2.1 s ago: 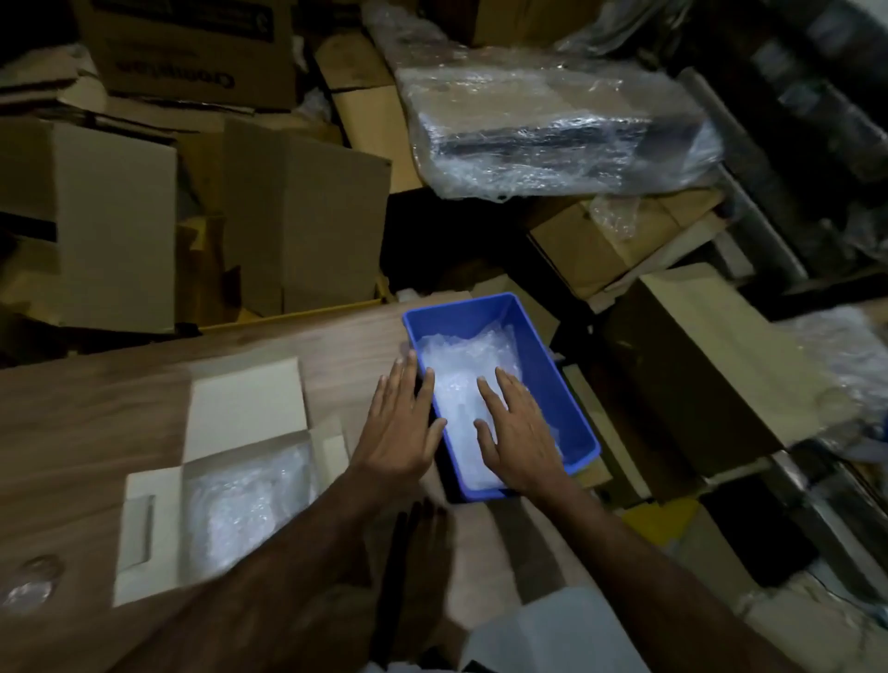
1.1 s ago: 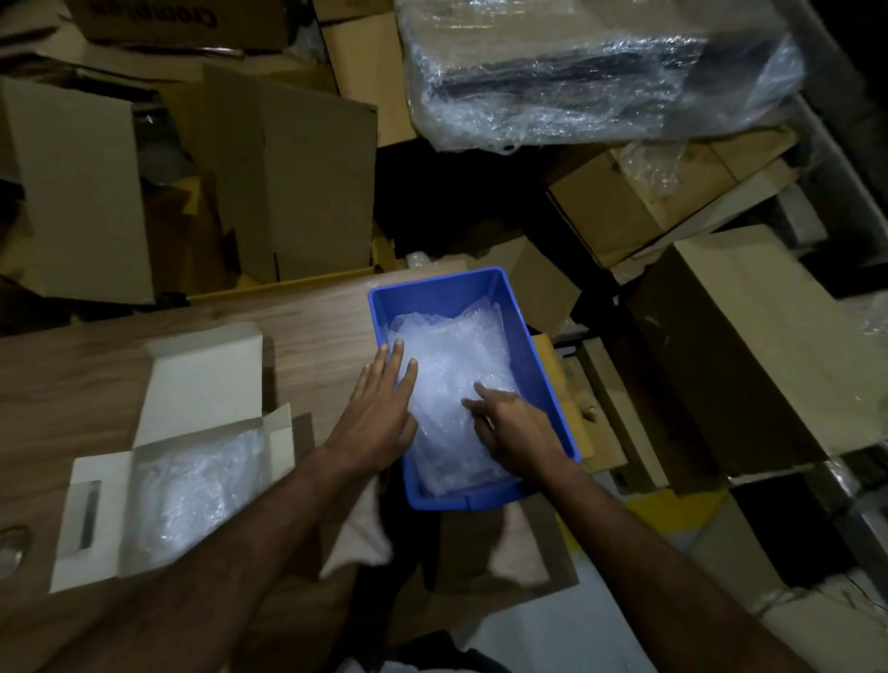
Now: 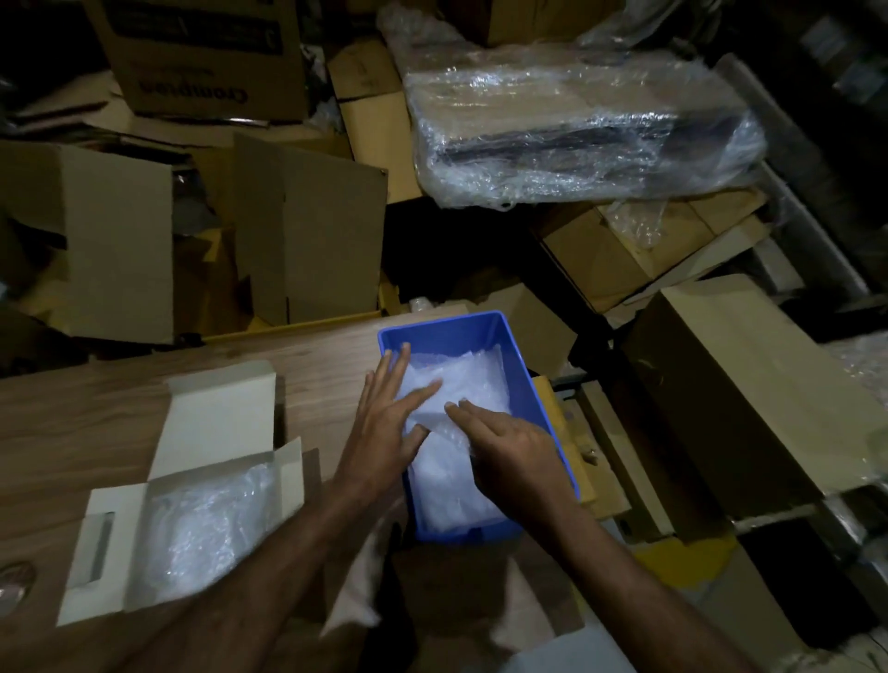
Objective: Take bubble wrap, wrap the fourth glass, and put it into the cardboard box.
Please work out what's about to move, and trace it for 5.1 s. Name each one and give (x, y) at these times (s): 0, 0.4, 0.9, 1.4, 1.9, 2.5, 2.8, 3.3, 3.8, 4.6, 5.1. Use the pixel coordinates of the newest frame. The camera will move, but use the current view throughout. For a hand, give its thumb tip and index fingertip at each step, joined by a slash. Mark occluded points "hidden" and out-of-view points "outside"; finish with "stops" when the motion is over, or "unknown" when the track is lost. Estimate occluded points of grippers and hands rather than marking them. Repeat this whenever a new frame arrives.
bubble wrap sheet: (452, 423) (379, 415) (220, 436) (153, 519) (98, 534) (68, 513) (94, 526) (94, 570) (92, 538) (68, 584) (17, 579)
left hand: (434, 415)/(439, 370) (331, 403)/(339, 357) (146, 383)/(151, 386) (93, 546)/(91, 450) outside/(21, 485) (7, 528)/outside (26, 571)/(10, 471) (23, 576)/(24, 576) (46, 560)/(57, 526) (21, 604)/(13, 530) outside
right hand: (480, 441)/(455, 404) (447, 400)/(409, 355) (253, 386)/(276, 382) (203, 501)/(206, 425) (129, 502)/(162, 452) (136, 451)/(118, 477) (111, 552)/(166, 426) (133, 530)/(144, 512) (95, 551)/(129, 503) (81, 563)/(92, 501) (19, 608)/(24, 561)

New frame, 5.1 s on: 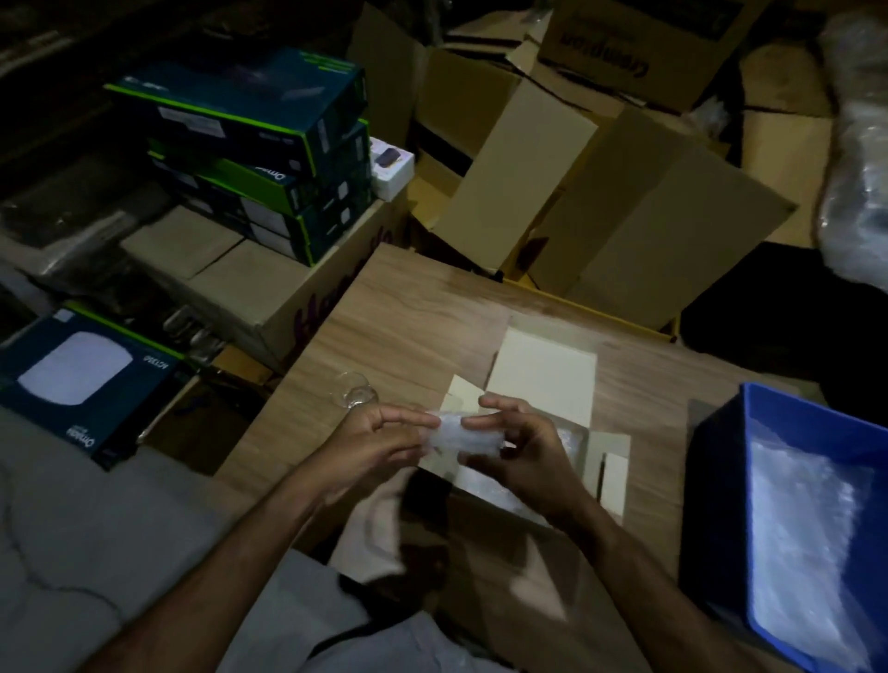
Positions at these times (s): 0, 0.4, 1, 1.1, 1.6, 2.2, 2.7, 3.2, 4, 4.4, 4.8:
clear drinking glass: (355, 391) (341, 395) (379, 392) (393, 395) (487, 428) (517, 449) (504, 456) (506, 459) stops
bubble wrap sheet: (463, 434) (405, 384) (397, 379) (404, 380) (496, 420) (522, 446) (509, 448) (511, 453) stops
left hand: (424, 434)/(436, 424) (360, 420)/(324, 356) (388, 413)/(382, 351) (409, 411)/(400, 353) (508, 458)/(482, 418) (520, 486)/(515, 434) (512, 428)/(503, 410) (508, 436)/(515, 431) (492, 476)/(513, 444) (506, 477)/(513, 436) (518, 477)/(525, 435)
right hand: (464, 459)/(468, 423) (420, 395)/(419, 378) (397, 387)/(395, 361) (404, 388)/(409, 360) (515, 437)/(487, 416) (536, 461)/(532, 455) (536, 481)/(527, 462) (521, 472)/(524, 465) (544, 470)/(548, 441) (542, 465)/(541, 437) (556, 468)/(569, 431)

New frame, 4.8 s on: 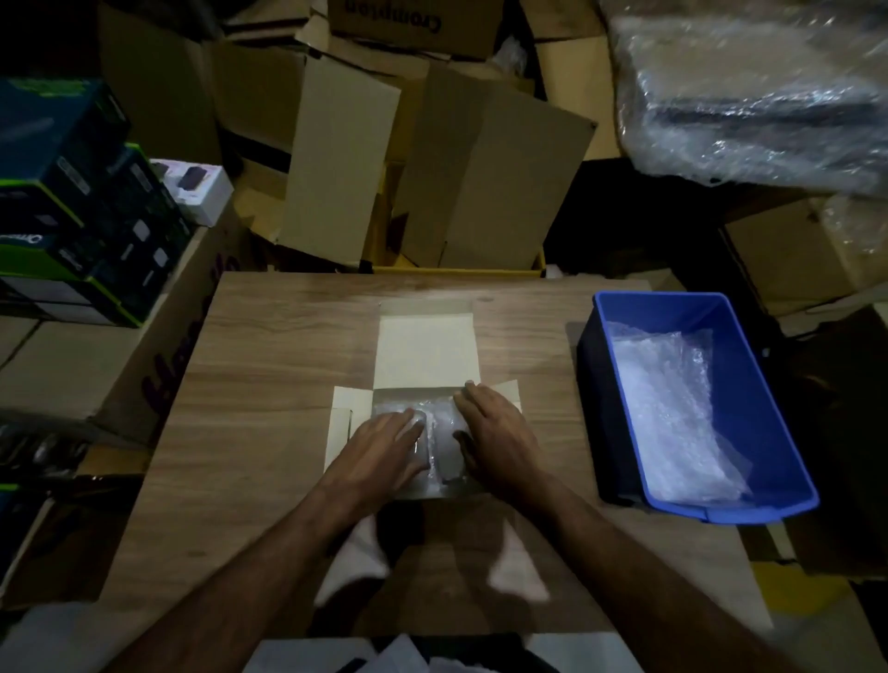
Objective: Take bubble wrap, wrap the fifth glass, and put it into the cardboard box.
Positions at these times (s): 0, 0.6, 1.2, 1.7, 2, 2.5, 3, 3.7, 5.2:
bubble wrap sheet: (673, 413) (673, 413) (654, 395) (682, 400) (713, 401) (607, 414) (459, 418) (432, 457) (456, 444)
left hand: (426, 462)/(422, 418) (636, 401)/(625, 354) (630, 398)/(629, 345) (646, 426)/(653, 356) (696, 382)/(716, 355) (583, 366)/(624, 340) (435, 366)/(404, 365) (402, 454)/(386, 444) (447, 467)/(433, 422)
right hand: (458, 438)/(459, 398) (669, 415)/(679, 378) (662, 450)/(647, 437) (716, 412)/(714, 412) (753, 409)/(747, 391) (671, 374)/(658, 355) (545, 380)/(495, 398) (467, 459)/(463, 429) (472, 433)/(466, 406)

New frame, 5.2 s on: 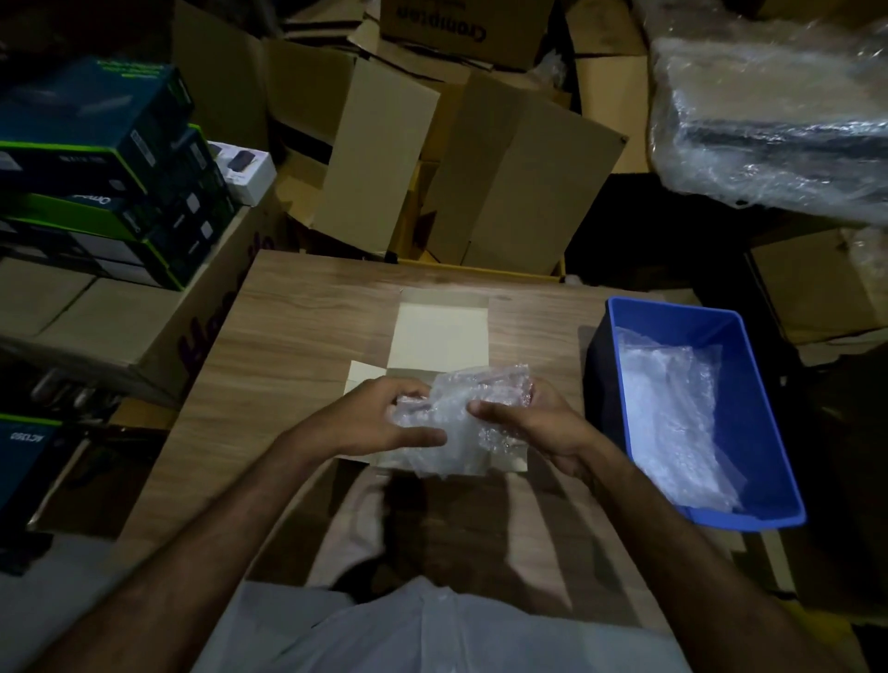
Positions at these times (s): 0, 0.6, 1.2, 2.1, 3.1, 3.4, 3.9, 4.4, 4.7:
bubble wrap sheet: (458, 419) (454, 400) (432, 428) (443, 415) (439, 415) (443, 417) (443, 415) (466, 422) (466, 422)
left hand: (447, 436)/(439, 397) (430, 384)/(420, 367) (412, 412)/(410, 404) (434, 397)/(433, 389) (427, 423)/(440, 378) (426, 425)/(434, 380) (428, 423)/(438, 392) (478, 412)/(477, 373) (576, 415)/(573, 376)
right hand: (473, 408)/(470, 385) (491, 405)/(484, 396) (456, 416)/(464, 421) (454, 431)/(455, 419) (422, 447)/(429, 431) (426, 448)/(432, 429) (434, 451)/(437, 426) (512, 415)/(521, 375) (629, 419)/(644, 380)

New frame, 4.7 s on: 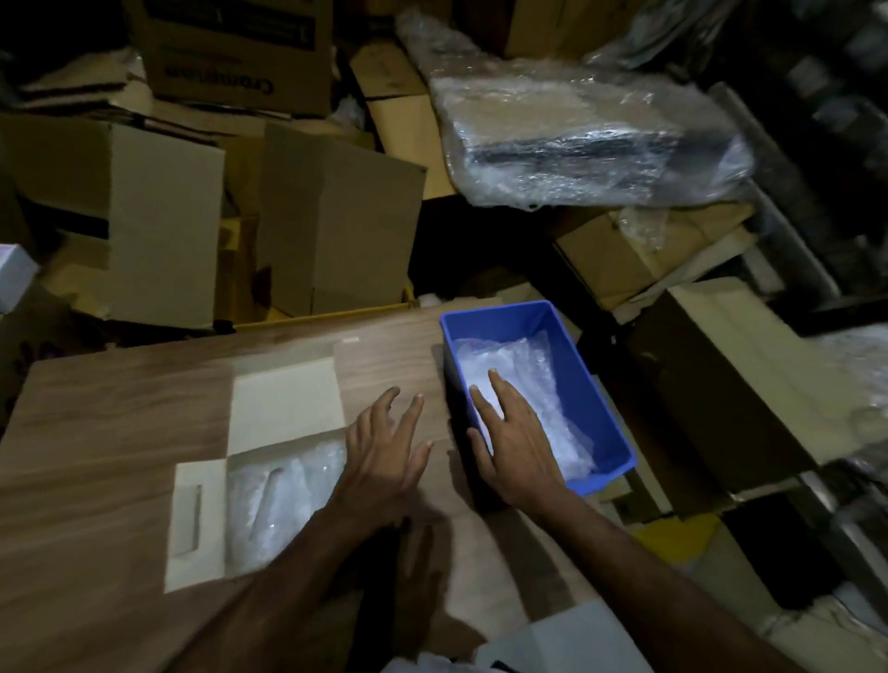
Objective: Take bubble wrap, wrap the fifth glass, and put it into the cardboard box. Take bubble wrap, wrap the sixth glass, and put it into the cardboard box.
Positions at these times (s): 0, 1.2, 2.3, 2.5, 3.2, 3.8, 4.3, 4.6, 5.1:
bubble wrap sheet: (520, 393) (518, 404) (530, 406) (534, 406) (523, 407) (524, 406) (477, 395) (416, 375) (283, 470)
left hand: (424, 443)/(417, 404) (500, 425)/(495, 382) (499, 430)/(498, 373) (504, 452)/(494, 375) (503, 413)/(504, 382) (511, 443)/(469, 366) (468, 382)/(468, 341) (341, 374)/(358, 368) (204, 447)/(229, 463)
right hand: (475, 428)/(479, 387) (545, 425)/(528, 411) (558, 417)/(547, 416) (564, 399)/(551, 391) (532, 423)/(527, 392) (558, 418)/(532, 380) (547, 385)/(522, 350) (488, 321)/(479, 328) (349, 424)/(346, 419)

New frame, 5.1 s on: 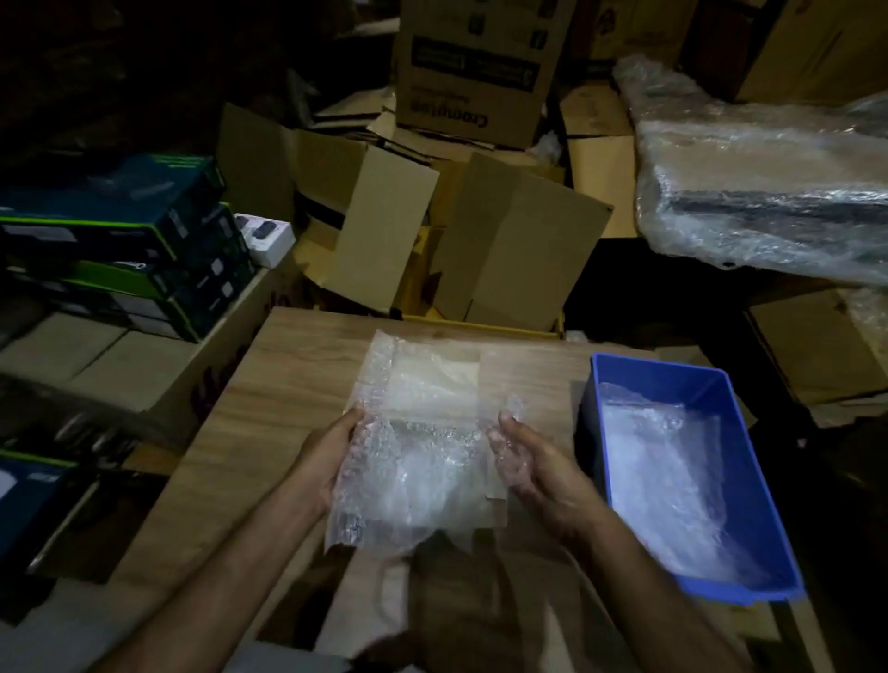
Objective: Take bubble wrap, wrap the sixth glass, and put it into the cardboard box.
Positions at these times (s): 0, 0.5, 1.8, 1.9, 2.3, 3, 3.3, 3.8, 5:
bubble wrap sheet: (423, 444) (384, 474) (348, 484) (343, 489) (347, 518) (369, 499) (386, 495) (403, 468) (381, 468)
left hand: (374, 403)/(385, 423) (333, 477)/(343, 437) (328, 483)/(326, 468) (326, 473)/(329, 463) (315, 467)/(329, 479) (337, 457)/(357, 471) (362, 479)/(373, 462) (379, 445)/(392, 446) (380, 451)/(381, 453)
right hand: (492, 424)/(485, 420) (441, 478)/(447, 472) (363, 493)/(369, 464) (372, 483)/(379, 470) (391, 490)/(380, 489) (392, 488)/(400, 482) (410, 488)/(413, 480) (410, 489)/(421, 473) (371, 493)/(370, 481)

